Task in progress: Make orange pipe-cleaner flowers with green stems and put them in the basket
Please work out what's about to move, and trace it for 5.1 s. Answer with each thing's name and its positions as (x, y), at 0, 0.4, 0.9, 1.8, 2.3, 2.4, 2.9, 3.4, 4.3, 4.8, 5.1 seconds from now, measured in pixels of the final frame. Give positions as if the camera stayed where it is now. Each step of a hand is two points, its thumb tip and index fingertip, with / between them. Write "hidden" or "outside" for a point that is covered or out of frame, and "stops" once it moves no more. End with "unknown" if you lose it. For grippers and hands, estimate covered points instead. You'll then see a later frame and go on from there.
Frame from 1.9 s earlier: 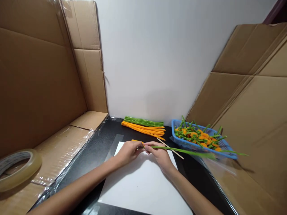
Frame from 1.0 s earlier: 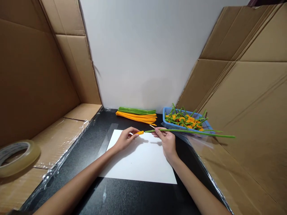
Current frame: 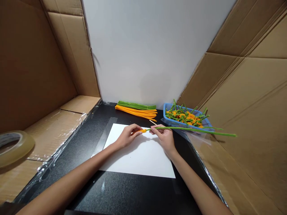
green pipe cleaner stem: (189, 130) (175, 134) (172, 127) (175, 125) (173, 128) (173, 129) (173, 126) (172, 127) (166, 126) (165, 132) (156, 128)
right hand: (151, 127)/(151, 127) (146, 130)/(146, 130) (146, 130)/(147, 133) (150, 127)/(151, 127) (151, 127)/(153, 127) (151, 127)/(152, 127) (151, 127)/(152, 127) (151, 128)/(152, 128) (147, 129)/(148, 130) (144, 131)/(145, 132) (144, 131)/(146, 133)

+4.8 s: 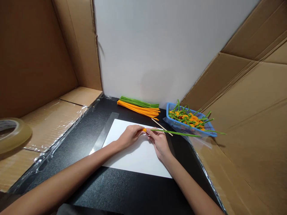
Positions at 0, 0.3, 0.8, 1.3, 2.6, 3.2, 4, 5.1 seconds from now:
coiled orange pipe cleaner: (144, 130) (145, 131) (144, 128) (146, 130) (143, 135) (143, 128) (147, 134) (140, 125)
green pipe cleaner stem: (169, 132) (160, 127) (160, 129) (162, 126) (156, 135) (156, 140) (157, 144) (148, 131)
left hand: (145, 131)/(145, 133) (145, 132)/(146, 134) (144, 129)/(145, 131) (143, 131)/(145, 133) (141, 120)/(139, 121) (137, 116)/(134, 119) (145, 125)/(141, 126) (142, 125)/(141, 122)
right hand: (147, 129)/(148, 130) (147, 129)/(149, 131) (148, 128)/(149, 131) (149, 128)/(150, 129) (156, 125)/(161, 117) (167, 122)/(201, 113) (146, 132)/(143, 131) (146, 131)/(145, 134)

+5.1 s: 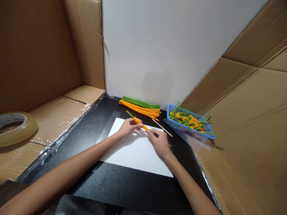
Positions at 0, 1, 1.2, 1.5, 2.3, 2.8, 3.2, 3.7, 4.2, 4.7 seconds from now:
coiled orange pipe cleaner: (141, 125) (142, 123) (141, 123) (142, 124) (134, 121) (143, 133) (143, 139) (141, 133) stops
green pipe cleaner stem: (149, 131) (147, 133) (147, 133) (146, 134) (144, 131) (152, 137) (152, 138) (150, 134) (149, 133) (148, 139)
left hand: (144, 125)/(142, 122) (144, 124)/(143, 125) (145, 125)/(143, 125) (145, 125)/(143, 125) (137, 115)/(135, 116) (147, 125)/(148, 128) (146, 128)/(143, 137) (143, 128)/(139, 135) (143, 130)/(139, 135) (142, 133)/(138, 135)
right hand: (147, 131)/(146, 134) (145, 133)/(142, 132) (145, 134)/(142, 132) (144, 133)/(141, 132) (150, 129)/(150, 134) (161, 124)/(160, 122) (158, 130)/(152, 126) (160, 130)/(152, 126) (158, 131)/(150, 129) (150, 132)/(147, 132)

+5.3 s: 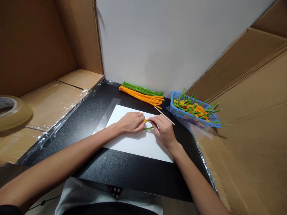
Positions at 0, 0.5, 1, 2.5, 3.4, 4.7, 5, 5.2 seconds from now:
coiled orange pipe cleaner: (145, 121) (146, 115) (145, 117) (144, 117) (143, 116) (143, 118) (143, 118) (152, 114)
green pipe cleaner stem: (148, 128) (152, 124) (150, 127) (150, 124) (145, 128) (148, 128) (148, 127) (144, 109)
left hand: (145, 123)/(140, 124) (145, 117)/(142, 117) (145, 119)/(141, 121) (143, 118)/(144, 117) (146, 118)/(144, 117) (143, 115)/(140, 119) (141, 114)/(137, 118) (131, 102)/(127, 108)
right hand: (150, 121)/(147, 122) (158, 115)/(155, 117) (155, 116)/(152, 118) (155, 117)/(154, 116) (151, 120)/(149, 121) (153, 117)/(153, 117) (155, 120)/(153, 122) (162, 117)/(160, 119)

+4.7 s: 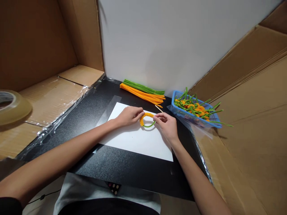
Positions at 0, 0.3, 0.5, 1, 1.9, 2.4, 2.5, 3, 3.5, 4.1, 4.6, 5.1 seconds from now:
coiled orange pipe cleaner: (144, 116) (143, 116) (153, 112) (145, 114) (145, 116) (147, 114) (149, 115) (153, 116) stops
green pipe cleaner stem: (149, 126) (148, 126) (145, 107) (140, 115) (149, 117) (151, 117) (153, 119) (150, 118) (151, 117) (156, 130) (153, 133) (152, 132)
left hand: (144, 113)/(140, 117) (142, 112)/(138, 116) (132, 100)/(128, 106) (143, 110)/(138, 114) (139, 111)/(132, 116) (139, 112)/(140, 114) (142, 113)/(143, 115) (146, 119)/(145, 122) (146, 120)/(147, 120) (143, 121)/(145, 119) (147, 118)/(146, 121) (154, 129)/(150, 119)
right hand: (154, 116)/(154, 116) (156, 118)/(154, 120) (163, 116)/(160, 118) (158, 117)/(156, 121) (155, 119)/(150, 121) (152, 119)/(148, 115) (150, 120)/(148, 113) (152, 115)/(149, 118) (151, 116)/(147, 113) (152, 116)/(149, 113) (150, 119)/(151, 116) (150, 116)/(154, 115)

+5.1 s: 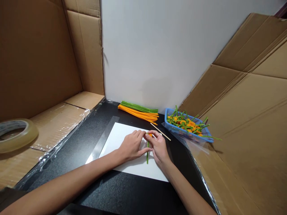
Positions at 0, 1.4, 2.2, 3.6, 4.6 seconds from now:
green pipe cleaner stem: (148, 150) (145, 135) (144, 137) stops
left hand: (150, 147)/(146, 137) (145, 136)/(145, 134) (141, 135)/(142, 138) (143, 137)/(144, 137) (135, 136)/(134, 142)
right hand: (145, 135)/(149, 133) (146, 136)/(146, 130) (144, 139)/(141, 130) (142, 140)/(144, 135) (150, 138)/(144, 133)

